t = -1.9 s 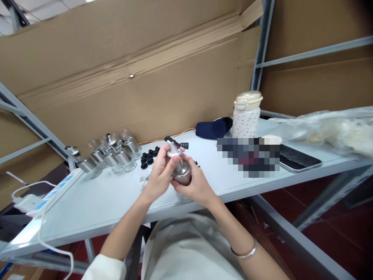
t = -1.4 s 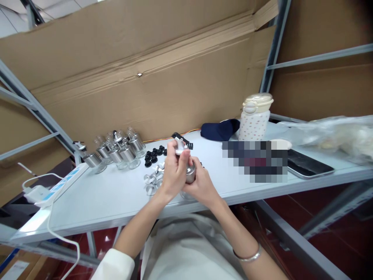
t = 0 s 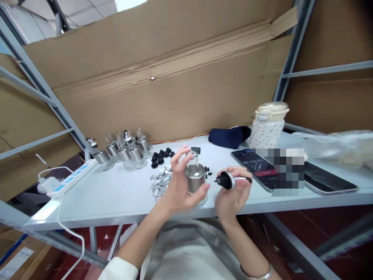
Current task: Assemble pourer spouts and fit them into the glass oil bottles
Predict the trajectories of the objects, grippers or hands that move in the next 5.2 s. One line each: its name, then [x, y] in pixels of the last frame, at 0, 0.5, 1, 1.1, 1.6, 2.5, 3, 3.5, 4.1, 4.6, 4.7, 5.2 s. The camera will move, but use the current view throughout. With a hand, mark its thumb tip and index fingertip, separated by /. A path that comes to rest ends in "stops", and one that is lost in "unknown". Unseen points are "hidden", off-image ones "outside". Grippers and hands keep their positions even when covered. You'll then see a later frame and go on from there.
glass oil bottle with steel sleeve: [195, 179] [195, 179] [195, 179] [195, 179] [195, 179] [195, 179] [196, 168] [159, 170] [124, 172] stops
silver metal pourer spout: [231, 181] [211, 189] [201, 191] [202, 192] [202, 193] [204, 196] [185, 159] [160, 162] [124, 167] [194, 181] [192, 182] [192, 185]
black ribbed spout stopper: [223, 180] [204, 192] hidden hidden hidden [200, 203] hidden hidden hidden hidden hidden [190, 191]
black plastic spout lever: [247, 180] [220, 177] [210, 183] [209, 184] [208, 189] [225, 178] [214, 169] [203, 154] [202, 153] [198, 154] stops
left hand: [208, 183]/[197, 157] [211, 197]/[211, 181] [218, 205]/[204, 188] [219, 206]/[207, 193] [217, 202]/[218, 188] [217, 205]/[210, 202] [202, 167]/[185, 156] unknown
right hand: [244, 180]/[229, 178] [218, 177]/[215, 191] [201, 181]/[208, 184] [200, 186]/[204, 180] [212, 194]/[200, 177] [234, 176]/[220, 178] [221, 170]/[217, 170] [209, 152]/[203, 153] [207, 150]/[202, 151] [193, 174]/[184, 173] [191, 176]/[185, 174] [196, 173]/[193, 180]

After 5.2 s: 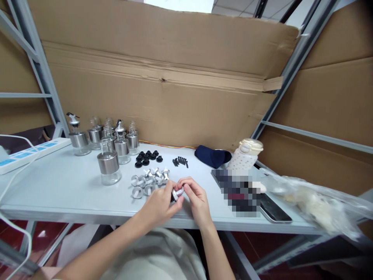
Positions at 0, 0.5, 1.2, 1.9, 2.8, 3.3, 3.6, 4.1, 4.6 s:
silver metal pourer spout: [177, 193] [174, 189] [174, 189] [174, 190] [176, 199] stops
left hand: [179, 196]/[177, 192] [178, 192]/[176, 187] [179, 194]/[175, 186] [178, 193]/[175, 186] [168, 200]/[180, 198] [170, 202]/[183, 194] stops
right hand: [186, 182]/[181, 189] [200, 176]/[197, 184] [197, 184]/[190, 182] [193, 184]/[190, 186] [191, 184]/[190, 186] [194, 185]/[190, 185] [195, 185]/[188, 185] [188, 185]/[189, 189] [197, 184]/[194, 185]

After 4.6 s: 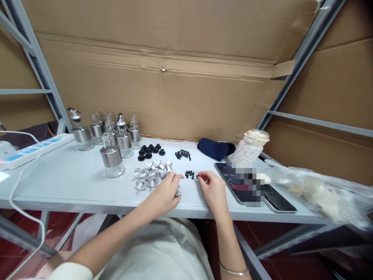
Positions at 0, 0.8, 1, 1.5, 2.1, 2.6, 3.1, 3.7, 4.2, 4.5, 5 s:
silver metal pourer spout: [178, 192] [177, 187] [176, 186] [189, 181] [178, 186] [174, 187] [175, 192] [174, 181] [166, 191] [163, 192] [160, 188]
black ribbed spout stopper: hidden hidden hidden [184, 181] [173, 184] [170, 186] [169, 190] [157, 152] [159, 154] [159, 154] [155, 151]
left hand: [174, 193]/[185, 180] [173, 193]/[178, 182] [177, 187]/[178, 181] [181, 183]/[184, 179] [171, 186]/[171, 186] [165, 182]/[160, 180] [166, 188]/[159, 187] [153, 153]/[157, 152] [155, 156]/[159, 156] [156, 156]/[160, 156] [151, 152]/[158, 151]
right hand: [200, 176]/[197, 178] [199, 175]/[196, 172] [181, 179]/[184, 184] [189, 174]/[191, 187] [178, 186]/[177, 190] [177, 192]/[170, 189] [179, 185]/[182, 196] [176, 182]/[177, 183] [175, 189]/[171, 189] [168, 196]/[167, 191] [167, 197]/[163, 192]

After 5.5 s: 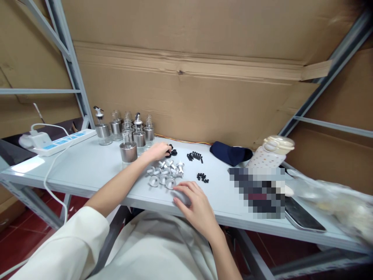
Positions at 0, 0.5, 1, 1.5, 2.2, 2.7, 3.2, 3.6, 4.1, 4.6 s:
glass oil bottle with steel sleeve: [129, 152] [129, 151] [116, 144] [115, 137] [116, 133] stops
glass oil bottle with steel sleeve: [140, 138] [140, 138] [140, 138] [140, 138] [138, 137] [202, 192] [195, 188] [197, 185] [196, 180] [196, 180]
silver metal pourer spout: [138, 121] [138, 121] [138, 121] [138, 121] [133, 113] [209, 161] [206, 154] [207, 156] [203, 214] [208, 217]
black ribbed spout stopper: hidden hidden hidden hidden hidden hidden hidden [199, 159] [197, 219] [202, 224]
black plastic spout lever: [138, 114] [138, 114] [138, 114] [138, 114] [132, 104] [207, 154] [207, 145] [219, 150] [214, 209] hidden
left hand: [169, 154]/[170, 153] [131, 140]/[125, 129] [116, 142]/[111, 135] [122, 130]/[116, 120] [136, 112]/[138, 112] [212, 166]/[213, 163] [213, 156]/[209, 155] [225, 169]/[213, 156] [222, 248]/[198, 211] [218, 236]/[208, 225]
right hand: [177, 198]/[173, 191] [179, 195]/[176, 191] [179, 195]/[175, 191] [179, 195]/[175, 193] [184, 191]/[181, 190] [190, 193]/[199, 175] [184, 188]/[196, 170] [188, 188]/[201, 169] [209, 214]/[209, 201] [217, 216]/[206, 203]

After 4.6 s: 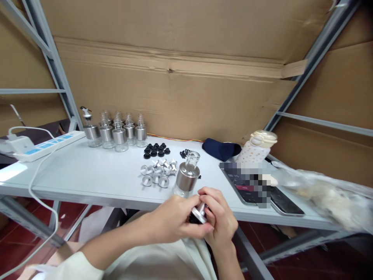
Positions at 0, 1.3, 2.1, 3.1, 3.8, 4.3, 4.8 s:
glass oil bottle with steel sleeve: [187, 178] [187, 178] [143, 142] [130, 140] stops
silver metal pourer spout: [199, 212] [173, 180] [134, 127] [176, 170] [190, 185] [190, 183] [183, 185]
black ribbed spout stopper: [194, 219] [168, 187] [131, 135] [172, 177] [194, 189] [192, 187] [190, 185]
black plastic spout lever: hidden [202, 154] [193, 158] stops
left hand: [208, 229]/[199, 220] [185, 191]/[175, 185] [150, 136]/[138, 136] [170, 176]/[172, 169] [184, 185]/[187, 180] [187, 186]/[183, 184] [181, 182]/[174, 187]
right hand: [207, 210]/[196, 198] [203, 154]/[200, 157] [211, 170]/[204, 171] [186, 183]/[188, 177] [193, 179]/[192, 176] [193, 176]/[195, 189] [187, 188]/[183, 186]

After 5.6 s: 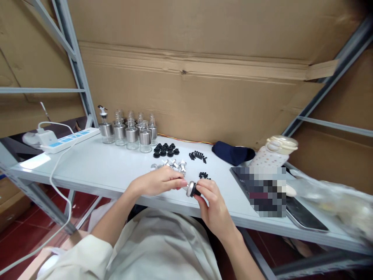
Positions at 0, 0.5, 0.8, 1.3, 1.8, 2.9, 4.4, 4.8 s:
silver metal pourer spout: [190, 188] [191, 187] [192, 186] [194, 187] [194, 187] [144, 137] [166, 158] [183, 179]
black ribbed spout stopper: [196, 191] [196, 189] [197, 189] [199, 190] [200, 191] [206, 185] hidden hidden
left hand: [188, 182]/[175, 192] [189, 185]/[182, 190] [189, 186]/[183, 189] [191, 188]/[185, 189] [191, 188]/[187, 187] [142, 140]/[142, 145] [165, 159]/[163, 161] [169, 163]/[169, 155]
right hand: [199, 194]/[193, 189] [201, 191]/[199, 193] [201, 190]/[199, 189] [205, 188]/[203, 188] [206, 187]/[204, 188] [210, 182]/[211, 183] [164, 161]/[162, 155] [189, 176]/[188, 171]

